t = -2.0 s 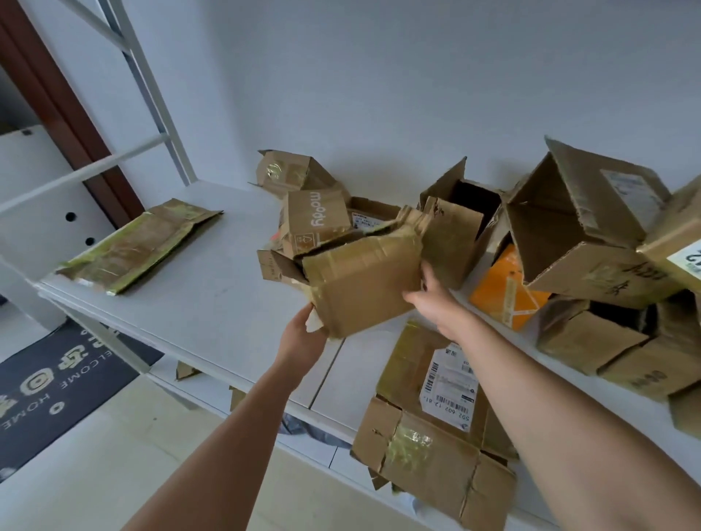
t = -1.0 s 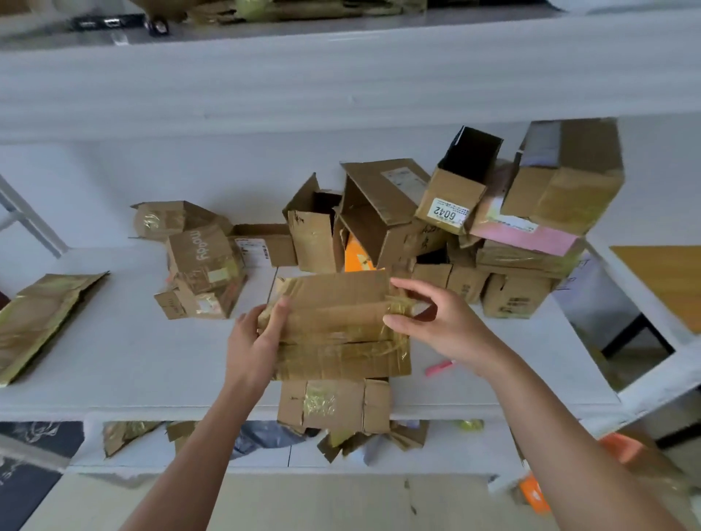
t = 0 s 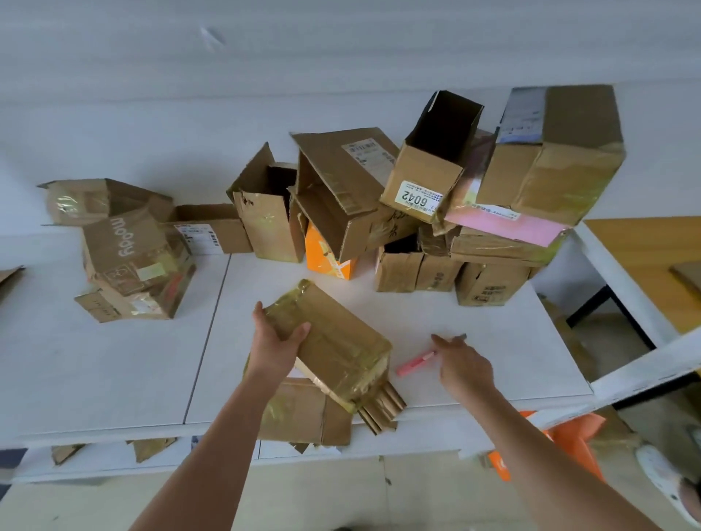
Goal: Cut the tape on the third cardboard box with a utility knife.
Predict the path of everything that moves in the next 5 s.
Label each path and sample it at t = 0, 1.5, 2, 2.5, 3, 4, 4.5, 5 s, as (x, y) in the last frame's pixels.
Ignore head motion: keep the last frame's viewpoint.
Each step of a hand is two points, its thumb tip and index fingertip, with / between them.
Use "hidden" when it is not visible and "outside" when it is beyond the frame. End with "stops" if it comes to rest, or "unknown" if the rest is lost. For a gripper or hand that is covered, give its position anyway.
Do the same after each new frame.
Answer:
pink utility knife: (425, 358) (319, 310) (339, 323) (327, 305) (332, 317) (443, 381) (472, 358) (465, 364)
left hand: (307, 323)/(260, 302) (295, 324)/(256, 304) (296, 324)/(266, 309) (298, 324)/(270, 308) (297, 326)/(270, 308) (291, 327)/(264, 309) (314, 329)/(269, 341) (315, 334)/(328, 302)
right hand: (444, 359)/(433, 335) (305, 304)/(305, 301) (321, 320)/(322, 319) (311, 300)/(312, 299) (315, 314)/(318, 313) (402, 379)/(412, 385) (436, 331)/(426, 331) (435, 342)/(430, 346)

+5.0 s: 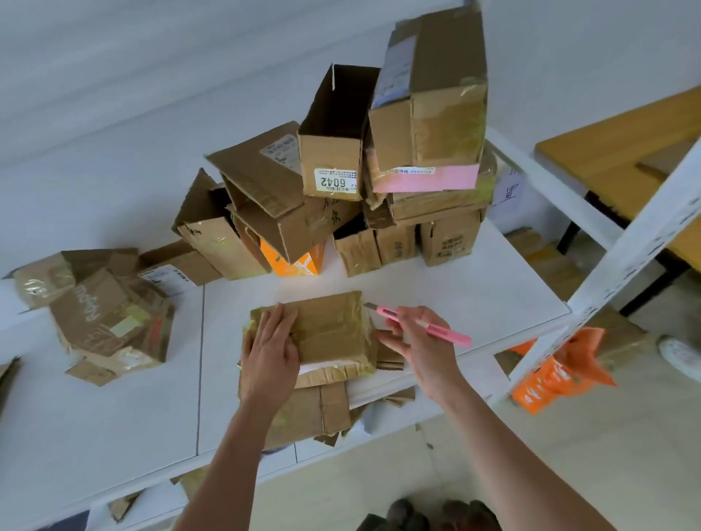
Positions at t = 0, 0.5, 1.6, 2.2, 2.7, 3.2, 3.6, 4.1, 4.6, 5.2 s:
taped brown cardboard box with white label: (314, 338) (320, 335) (318, 338) (320, 336) (316, 337) (307, 332) (273, 324) (235, 345) (237, 341) (249, 341)
pink utility knife: (422, 325) (419, 330) (411, 357) (403, 337) (410, 368) (403, 349) (369, 322) (317, 341) (325, 318) (342, 324)
left hand: (286, 338)/(291, 304) (336, 348)/(300, 299) (336, 351)/(298, 300) (338, 350)/(298, 299) (338, 349)/(300, 300) (296, 322)/(266, 309) (231, 328)/(221, 338) (227, 361)/(201, 371) (263, 347)/(225, 344) (282, 337)/(249, 315)
right hand: (397, 312)/(394, 317) (391, 313)/(391, 316) (384, 337)/(389, 342) (382, 315)/(385, 321) (379, 352)/(384, 356) (376, 323)/(376, 328) (339, 294)/(342, 302) (293, 321)/(296, 329) (299, 302)/(304, 307) (315, 308)/(318, 313)

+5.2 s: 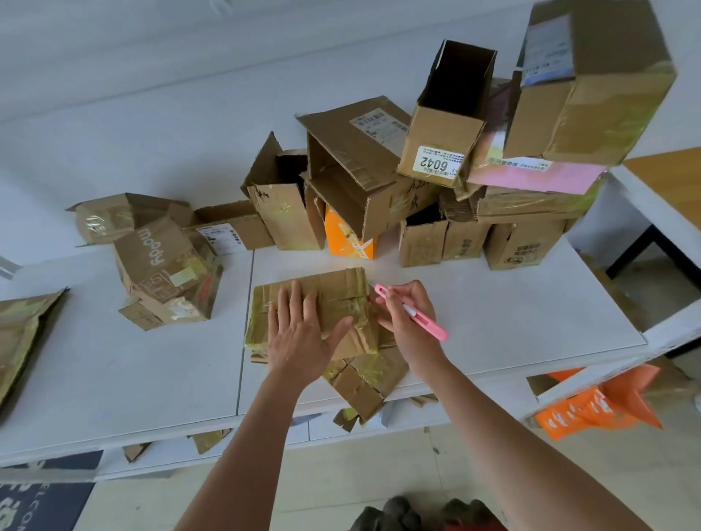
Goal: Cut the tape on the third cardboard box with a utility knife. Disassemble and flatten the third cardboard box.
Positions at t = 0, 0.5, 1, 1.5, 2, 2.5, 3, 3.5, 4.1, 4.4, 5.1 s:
taped brown cardboard box with white label: (312, 313) (309, 314) (311, 315) (309, 314) (310, 315) (312, 321) (314, 325) (289, 340) (288, 344) (292, 345) (298, 330)
pink utility knife: (411, 312) (405, 310) (413, 333) (405, 313) (412, 331) (467, 330) (467, 324) stops
left hand: (351, 315)/(310, 286) (344, 322)/(308, 285) (344, 323)/(310, 285) (344, 324)/(308, 287) (343, 325)/(309, 286) (341, 329)/(317, 290) (339, 323)/(320, 292) (287, 331)/(267, 335) (286, 346)/(257, 339) (286, 347)/(255, 339) (283, 325)/(266, 321)
right hand: (386, 291)/(389, 296) (379, 290)/(382, 295) (383, 314)/(388, 321) (381, 293)/(385, 297) (382, 312)/(389, 320) (440, 310)/(443, 314) (408, 278)/(396, 252) (308, 326)/(307, 298) (292, 330)/(305, 304) (301, 317)/(316, 318) (306, 336)/(321, 293)

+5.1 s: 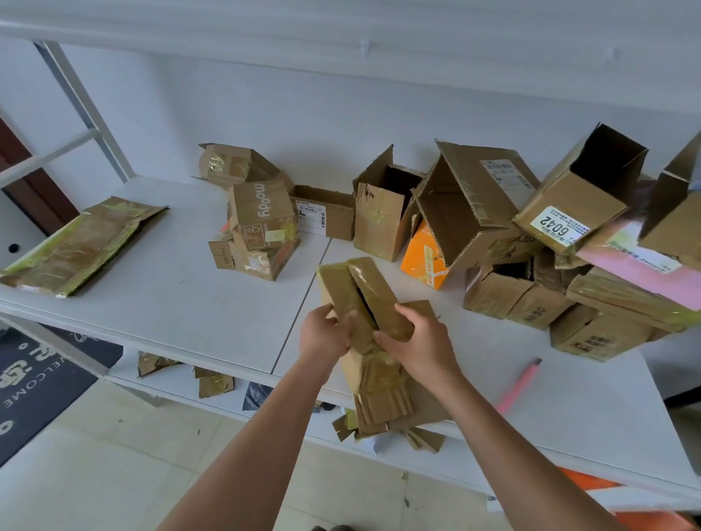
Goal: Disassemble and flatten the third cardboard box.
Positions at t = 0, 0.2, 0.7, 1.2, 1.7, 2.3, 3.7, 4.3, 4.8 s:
taped brown cardboard box with white label: (364, 323) (366, 322) (364, 322) (372, 322) (370, 321) (373, 323) (375, 344) (386, 334) (380, 341)
left hand: (354, 312)/(335, 304) (368, 338)/(343, 306) (367, 340)/(340, 308) (359, 344)/(338, 308) (363, 339)/(347, 312) (367, 314)/(362, 322) (348, 336)/(318, 315) (360, 344)/(338, 308) (304, 342)/(321, 323)
right hand: (372, 331)/(395, 299) (370, 334)/(394, 308) (385, 336)/(393, 330) (422, 337)/(417, 334) (391, 332)/(399, 309) (400, 337)/(401, 313) (413, 336)/(401, 315) (405, 332)/(456, 319) (447, 385)/(428, 336)

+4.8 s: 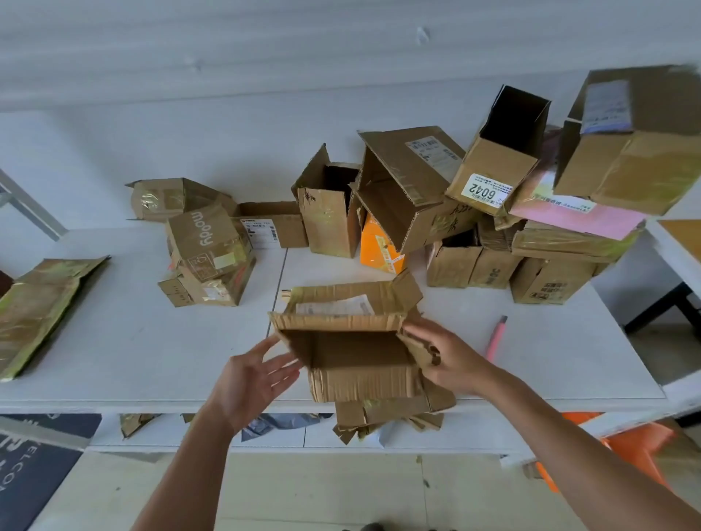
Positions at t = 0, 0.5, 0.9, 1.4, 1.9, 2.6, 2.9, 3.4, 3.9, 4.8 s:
taped brown cardboard box with white label: (350, 339) (333, 353) (348, 341) (396, 337) (385, 359) (385, 362) (390, 363) (389, 363) (381, 362) (373, 369)
left hand: (273, 360)/(288, 337) (276, 380)/(277, 381) (276, 353)/(280, 355) (352, 352)/(334, 320) (331, 351)/(337, 318) (376, 357)/(356, 326) (377, 357)/(361, 335) (371, 318)/(349, 295) (370, 383)/(359, 350) (330, 386)/(325, 384)
right hand: (423, 365)/(395, 322) (379, 381)/(367, 372) (400, 334)/(405, 295) (419, 371)/(446, 351) (411, 349)/(402, 320) (397, 351)/(407, 329) (396, 329)/(415, 299) (394, 324)/(412, 294) (398, 369)/(407, 339) (421, 388)/(420, 389)

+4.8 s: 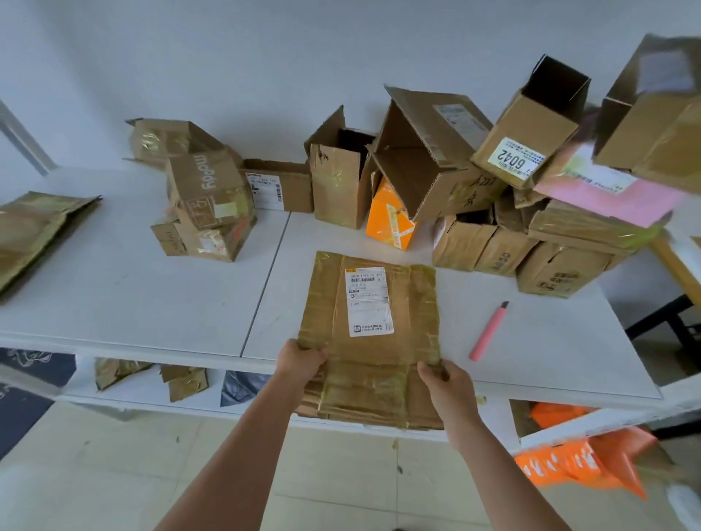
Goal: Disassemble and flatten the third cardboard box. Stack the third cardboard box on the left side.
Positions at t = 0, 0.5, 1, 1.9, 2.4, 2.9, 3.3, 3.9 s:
taped brown cardboard box with white label: (370, 337) (229, 306) (110, 274) (39, 249) (45, 256) (48, 259) (25, 238) (25, 238)
left hand: (323, 351)/(319, 348) (146, 371)/(132, 365) outside outside outside outside (43, 203)/(62, 190) (160, 165)/(173, 169)
right hand: (418, 362)/(418, 362) (268, 333)/(277, 315) (132, 283)/(138, 264) (15, 256)/(34, 255) outside outside/(27, 221) (144, 191)/(169, 168) (206, 179)/(245, 191)

